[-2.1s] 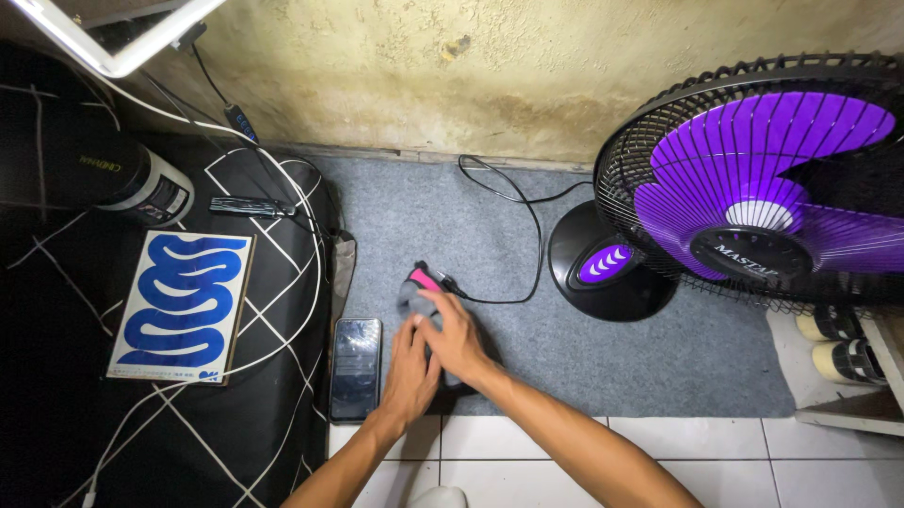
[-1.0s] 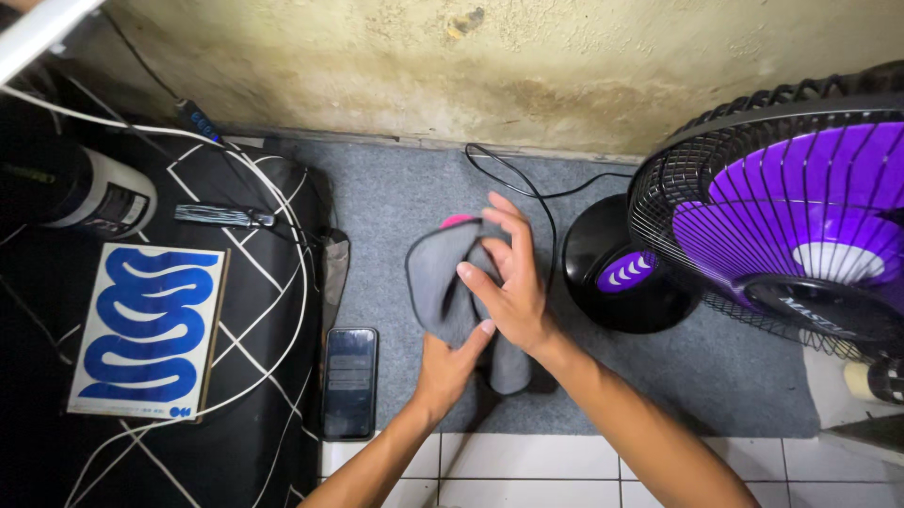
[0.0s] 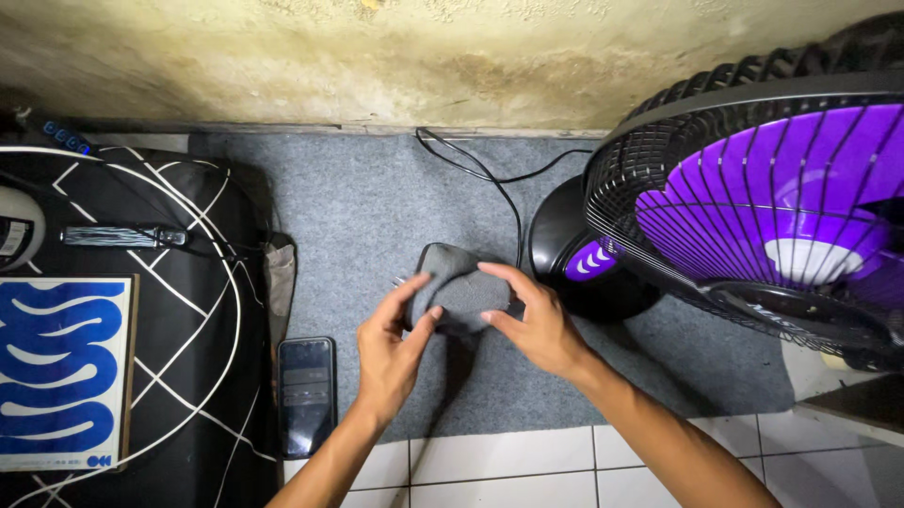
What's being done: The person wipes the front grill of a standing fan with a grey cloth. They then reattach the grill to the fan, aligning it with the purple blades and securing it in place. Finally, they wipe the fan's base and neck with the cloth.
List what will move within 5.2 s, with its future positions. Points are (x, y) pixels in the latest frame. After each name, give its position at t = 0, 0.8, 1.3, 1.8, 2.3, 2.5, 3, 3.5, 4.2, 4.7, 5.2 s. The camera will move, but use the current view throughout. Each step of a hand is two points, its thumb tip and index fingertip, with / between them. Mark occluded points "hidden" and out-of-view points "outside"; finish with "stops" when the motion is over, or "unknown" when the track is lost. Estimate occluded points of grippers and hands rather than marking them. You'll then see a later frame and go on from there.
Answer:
grey and pink cloth: (459, 289) (559, 269) (549, 245) (646, 314) (629, 320) (625, 310) (584, 318) (770, 305) outside outside outside
black fan with purple blades: (777, 233) (777, 233) (777, 233) (777, 233) (777, 233) (813, 196) (843, 201) (884, 208) outside outside outside
left hand: (438, 310)/(428, 276) (464, 311)/(457, 307) (500, 338)/(494, 316) (499, 324)/(491, 297) (601, 214)/(556, 120) (673, 205)/(623, 69) (736, 252)/(706, 70) (778, 291)/(715, 123) (880, 379)/(821, 197) (889, 379)/(824, 209) (876, 381)/(813, 219)
right hand: (485, 315)/(484, 265) (577, 273)/(613, 246) (547, 283)/(550, 237) (629, 321)/(640, 290) (623, 324)/(629, 290) (619, 341)/(609, 304) (593, 355)/(576, 326) (821, 287)/(797, 257) outside outside outside

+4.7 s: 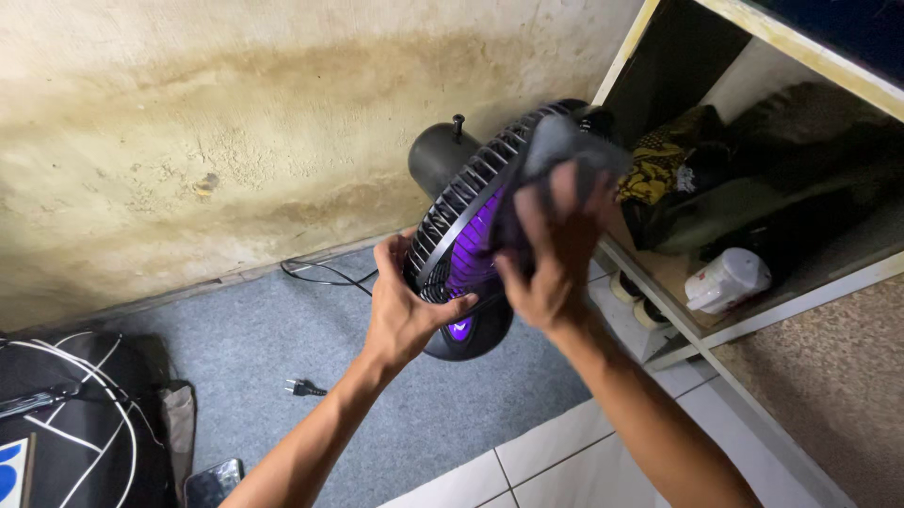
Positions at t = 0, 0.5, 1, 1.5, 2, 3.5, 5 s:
grey and pink cloth: (561, 176) (584, 137) (595, 114) (502, 164) (415, 284) (350, 330) (419, 226)
left hand: (474, 298)/(410, 234) (478, 303)/(415, 239) (473, 309)/(410, 246) (467, 312)/(413, 248) (408, 338)/(400, 300) (464, 407)/(389, 340) (415, 273)/(408, 226)
right hand: (501, 250)/(529, 196) (557, 194)/(572, 142) (550, 149)/(551, 126) (495, 219)/(478, 207) (420, 341)/(400, 322) (396, 346)/(399, 325) (547, 142)/(556, 110)

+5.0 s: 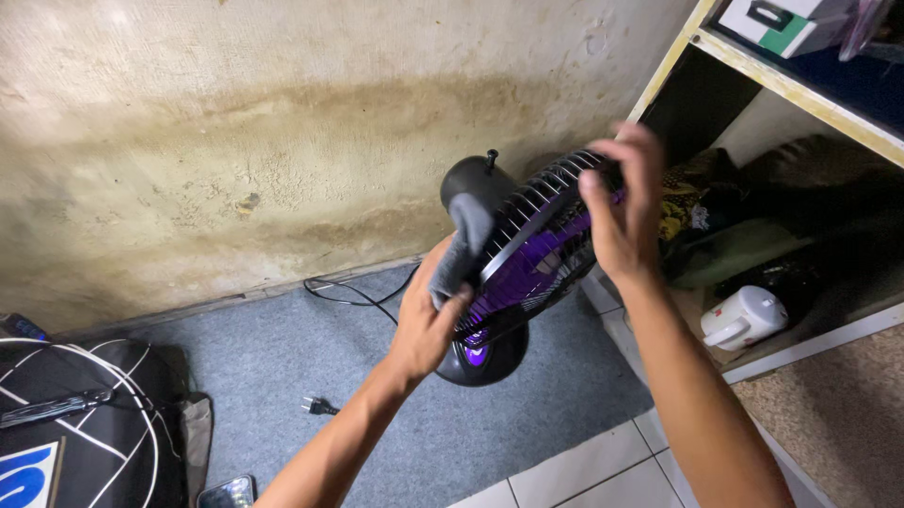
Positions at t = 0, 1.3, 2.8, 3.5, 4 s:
grey and pink cloth: (462, 247) (532, 336) (467, 258) (416, 319) (437, 331)
black fan with purple blades: (525, 247) (574, 267) (536, 262) (541, 264) (550, 235)
left hand: (456, 290)/(451, 247) (587, 407)/(527, 320) (483, 298)/(504, 253) (398, 317)/(409, 299) (393, 303)/(437, 295)
right hand: (589, 179)/(597, 152) (589, 266)/(545, 253) (566, 192)/(566, 154) (571, 200)/(571, 165) (475, 381)/(462, 304)

